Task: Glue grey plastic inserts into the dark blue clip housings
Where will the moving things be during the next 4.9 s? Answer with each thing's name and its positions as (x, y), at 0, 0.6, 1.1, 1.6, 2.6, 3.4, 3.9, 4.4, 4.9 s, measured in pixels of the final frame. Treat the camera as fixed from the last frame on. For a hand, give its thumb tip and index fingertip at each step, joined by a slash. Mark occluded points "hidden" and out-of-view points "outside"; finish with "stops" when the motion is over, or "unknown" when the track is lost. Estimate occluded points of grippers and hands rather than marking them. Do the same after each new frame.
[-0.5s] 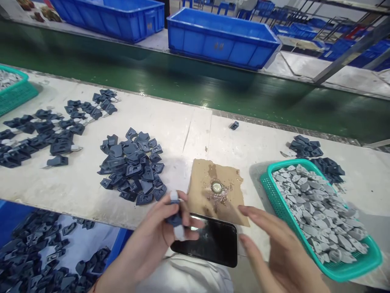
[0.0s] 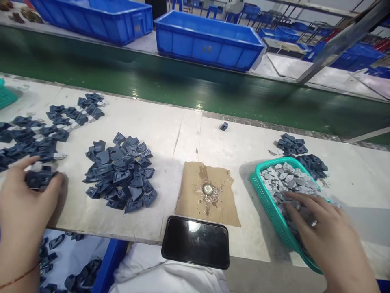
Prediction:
dark blue clip housing with grey insert: (104, 189) (50, 170) stops
dark blue clip housing with grey insert: (93, 200) (34, 175) stops
dark blue clip housing: hidden hidden hidden (118, 158) (188, 190) stops
grey plastic insert: hidden hidden (277, 191) (258, 198) (208, 188) (216, 188) (216, 189) (199, 185) (197, 187)
right hand: (285, 202)/(281, 196) (271, 197)/(270, 197) (276, 194)/(275, 190) (264, 196)/(248, 193) (212, 189)/(209, 194) (218, 187)/(216, 191) (218, 183)/(216, 187) (203, 183)/(199, 185) (204, 183)/(197, 185)

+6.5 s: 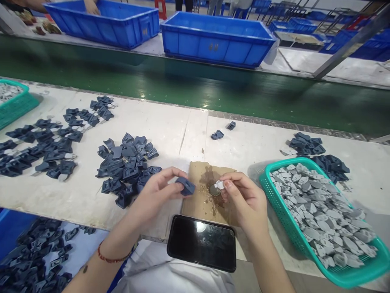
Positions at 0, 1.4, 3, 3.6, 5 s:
grey plastic insert: (219, 185) (202, 196) (80, 157) hidden hidden
dark blue clip housing: (186, 186) (195, 199) (76, 165) (78, 151) (78, 151)
grey plastic insert: hidden hidden hidden (270, 197) (226, 187)
left hand: (188, 182)/(187, 183) (201, 197)/(203, 207) (96, 162)/(89, 159) (140, 163)/(143, 153) (203, 200)/(204, 186)
right hand: (223, 179)/(219, 182) (205, 193)/(200, 197) unknown

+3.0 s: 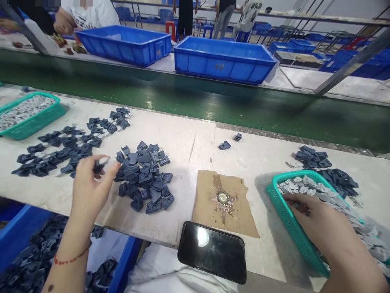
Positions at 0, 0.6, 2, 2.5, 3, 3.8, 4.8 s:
dark blue clip housing: (98, 167) (98, 155) stops
grey plastic insert: hidden (280, 206) (236, 194) (231, 196) (227, 197) (234, 196) (221, 199)
left hand: (117, 165)/(110, 163) (156, 167)/(158, 159) (215, 206)/(215, 192) (212, 206)/(212, 195) (210, 206)/(212, 191) (210, 203)/(202, 200) (211, 206)/(211, 203)

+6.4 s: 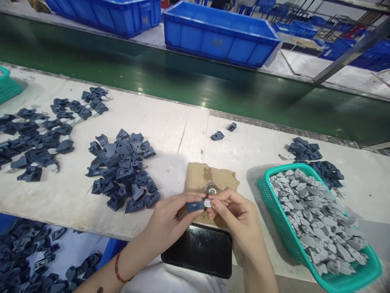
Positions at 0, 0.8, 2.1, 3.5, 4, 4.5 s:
dark blue clip housing: (196, 206) (197, 200) (226, 168) (231, 161) stops
grey plastic insert: (208, 203) (211, 204) (235, 172) hidden hidden hidden
dark blue clip housing: hidden hidden hidden (153, 191) (195, 200) (194, 199)
grey plastic insert: hidden hidden hidden (272, 190) (226, 190) (217, 192)
left hand: (201, 209)/(204, 202) (202, 211)/(204, 194) (157, 191)/(170, 182) (153, 186)/(148, 188) (200, 208)/(199, 196) (195, 202)/(202, 193)
right hand: (211, 200)/(210, 206) (213, 207)/(210, 206) (236, 175)/(237, 177) (272, 193)/(273, 180) (227, 191)/(226, 190) (219, 195)/(217, 193)

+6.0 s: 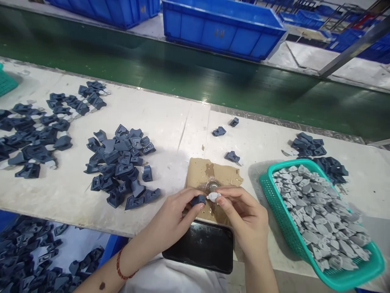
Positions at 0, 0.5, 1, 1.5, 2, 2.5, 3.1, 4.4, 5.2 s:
dark blue clip housing: (197, 200) (197, 201) (197, 200) (198, 199) (194, 198) (197, 204) (198, 214) (240, 166) (240, 166)
grey plastic insert: (213, 197) (209, 198) (206, 198) (206, 199) (202, 197) (199, 194) (200, 202) hidden hidden
left hand: (204, 202)/(210, 202) (203, 203)/(208, 200) (203, 203)/(208, 204) (203, 204)/(209, 205) (202, 203)/(206, 206) (203, 204)/(209, 203) (208, 213)/(212, 221) (148, 179)/(152, 168) (152, 173)/(151, 175)
right hand: (216, 195)/(216, 196) (213, 198)/(212, 199) (210, 201)/(208, 204) (211, 202)/(210, 209) (208, 202)/(205, 209) (197, 215)/(207, 179) (194, 213)/(196, 189) (250, 173)/(254, 158) (283, 189)/(274, 181)

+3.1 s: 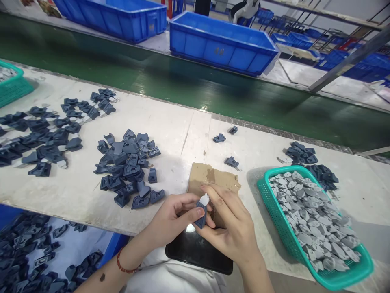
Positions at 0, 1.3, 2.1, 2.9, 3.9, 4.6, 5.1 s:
dark blue clip housing: (200, 214) (239, 170) stops
dark blue clip housing: hidden hidden hidden (180, 189) (194, 199) stops
grey plastic insert: hidden hidden hidden hidden hidden (237, 191) (221, 191)
left hand: (212, 210)/(215, 219) (154, 179)/(157, 169) (158, 174)/(155, 177) (185, 192)/(182, 188) (198, 205)/(198, 200) (199, 204)/(198, 191) (199, 202)/(199, 194)
right hand: (198, 212)/(200, 188) (249, 176)/(252, 163) (279, 193)/(271, 186) (289, 195)/(281, 195) (292, 198)/(285, 194) (240, 188)/(233, 187) (224, 190)/(219, 194)

